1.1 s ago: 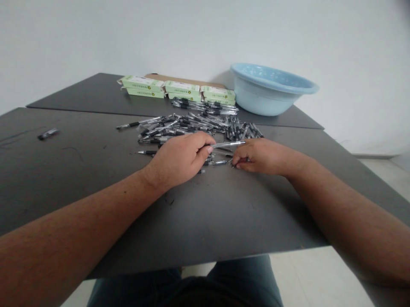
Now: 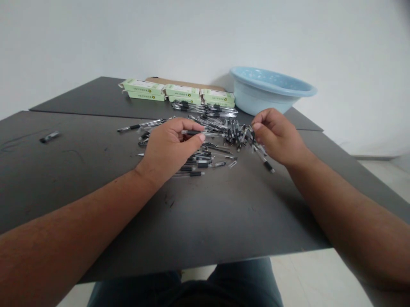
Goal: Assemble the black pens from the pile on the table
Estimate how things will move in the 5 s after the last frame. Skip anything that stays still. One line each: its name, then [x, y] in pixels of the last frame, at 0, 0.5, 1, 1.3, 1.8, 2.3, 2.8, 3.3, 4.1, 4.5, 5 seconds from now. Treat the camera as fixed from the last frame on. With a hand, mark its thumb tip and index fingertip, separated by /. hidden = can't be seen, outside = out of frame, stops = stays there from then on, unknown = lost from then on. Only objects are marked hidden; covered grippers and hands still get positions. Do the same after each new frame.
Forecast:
clear pen barrel with black grip: [202, 134] [199, 141] [208, 177] [208, 179] [208, 182] [209, 182] [208, 183] [209, 182] [208, 177] [207, 167] [221, 151]
thin black ink refill: [250, 133] [257, 135] [255, 137] [254, 135] [251, 137] [250, 137] [250, 136] [246, 141] [223, 161] hidden hidden
left hand: [203, 135]/[201, 132] [200, 125]/[201, 136] [225, 167]/[208, 176] [225, 172]/[208, 177] [226, 175]/[209, 179] [226, 174]/[209, 179] [227, 175]/[209, 180] [227, 174]/[211, 179] [225, 169]/[209, 177] [225, 162]/[210, 171] [223, 156]/[223, 145]
right hand: [252, 125]/[255, 127] [268, 107]/[271, 115] [276, 104]/[272, 118] [275, 104]/[275, 114] [272, 108]/[272, 116] [270, 108]/[271, 117] [269, 109]/[271, 117] [263, 113]/[262, 123] [229, 156]/[230, 147] [230, 154]/[233, 139] [227, 158]/[222, 154]

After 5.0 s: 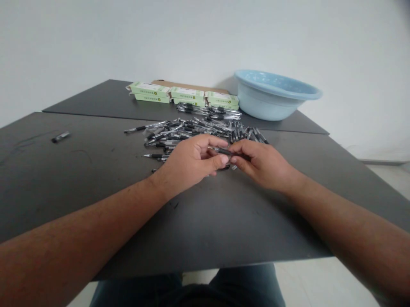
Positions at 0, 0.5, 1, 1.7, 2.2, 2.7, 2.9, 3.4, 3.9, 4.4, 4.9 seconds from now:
clear pen barrel with black grip: [225, 153] [235, 152] [236, 152] [235, 154] [234, 154] [233, 154] [233, 155] [251, 136] [250, 135] [249, 136] [241, 147]
small silver pen tip: hidden hidden hidden hidden hidden hidden hidden hidden hidden [218, 127] [206, 145]
left hand: [228, 158]/[228, 148] [214, 148]/[212, 151] [213, 149]/[211, 153] [213, 150]/[212, 154] [212, 151]/[211, 154] [212, 151]/[211, 155] [213, 154]/[211, 155] [211, 138]/[211, 139] [215, 137]/[214, 141] [214, 135]/[214, 134] [203, 145]/[202, 144]
right hand: [232, 160]/[227, 156] [237, 156]/[234, 150] [237, 156]/[235, 151] [236, 155]/[234, 156] [234, 158]/[233, 153] [233, 158]/[231, 155] [232, 158]/[231, 158] [248, 135]/[247, 138] [246, 136]/[246, 138] [247, 137]/[246, 139] [239, 147]/[239, 149]

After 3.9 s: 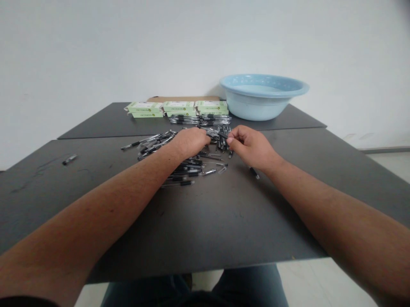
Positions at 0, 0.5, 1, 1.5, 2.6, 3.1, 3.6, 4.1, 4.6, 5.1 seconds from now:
clear pen barrel with black grip: [233, 140] [231, 141] [224, 152] [219, 161] [215, 164] stops
small silver pen tip: hidden [204, 135] [189, 154] [191, 156] [198, 163] [198, 163] [199, 164] stops
left hand: [204, 144]/[206, 147] [201, 143]/[202, 142] [186, 155]/[186, 154] [187, 158]/[191, 156] [194, 164]/[195, 165] stops
right hand: [229, 141]/[230, 143] [228, 142]/[229, 144] [222, 153]/[223, 154] [218, 163]/[219, 163] [216, 166]/[216, 166] [216, 168]/[216, 163] [217, 169]/[216, 166] stops

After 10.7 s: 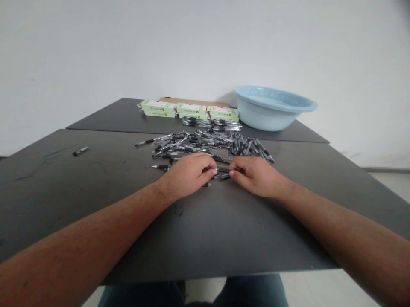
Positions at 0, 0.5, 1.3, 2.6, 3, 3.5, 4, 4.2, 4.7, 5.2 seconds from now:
clear pen barrel with black grip: [233, 171] [233, 171] [237, 164] [235, 167] [237, 167] [240, 163] [238, 164] [238, 164] [238, 165] [230, 165]
small silver pen tip: [217, 170] [217, 169] [222, 161] [219, 158] [220, 160] [224, 157] hidden hidden hidden hidden
clear pen cap with black clip: [224, 177] [224, 177] [224, 177] [218, 171] [214, 165] [213, 157] [221, 161] stops
left hand: [214, 170]/[213, 173] [215, 170]/[214, 172] [210, 164]/[213, 161] [220, 176]/[222, 170] [214, 167]/[214, 166] [209, 160]/[208, 156] [215, 163]/[214, 160] [215, 163]/[214, 161] [216, 165]/[215, 164] [217, 168]/[217, 164]
right hand: [232, 173]/[231, 175] [232, 174]/[232, 174] [234, 171]/[233, 168] [226, 173]/[231, 169] [228, 173]/[229, 167] [240, 161]/[240, 163] [238, 166]/[237, 166] [238, 166]/[237, 166] [237, 167]/[238, 168] [234, 170]/[234, 170]

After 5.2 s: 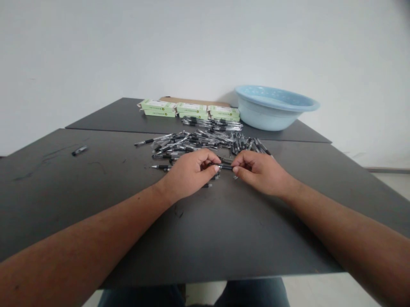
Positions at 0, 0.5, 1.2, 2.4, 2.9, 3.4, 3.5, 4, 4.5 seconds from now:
clear pen barrel with black grip: [232, 165] [232, 163] [231, 163] [210, 114] hidden hidden hidden hidden hidden
left hand: [218, 168]/[218, 164] [215, 159]/[213, 158] [214, 161]/[212, 160] [208, 160]/[212, 156] [211, 162]/[214, 158] stops
right hand: [236, 170]/[236, 171] [239, 164]/[237, 164] [238, 165]/[234, 166] [207, 114]/[207, 114] [249, 123]/[245, 122] [265, 155]/[264, 153] [263, 159]/[262, 158] [262, 171]/[262, 167] [272, 167]/[258, 159]

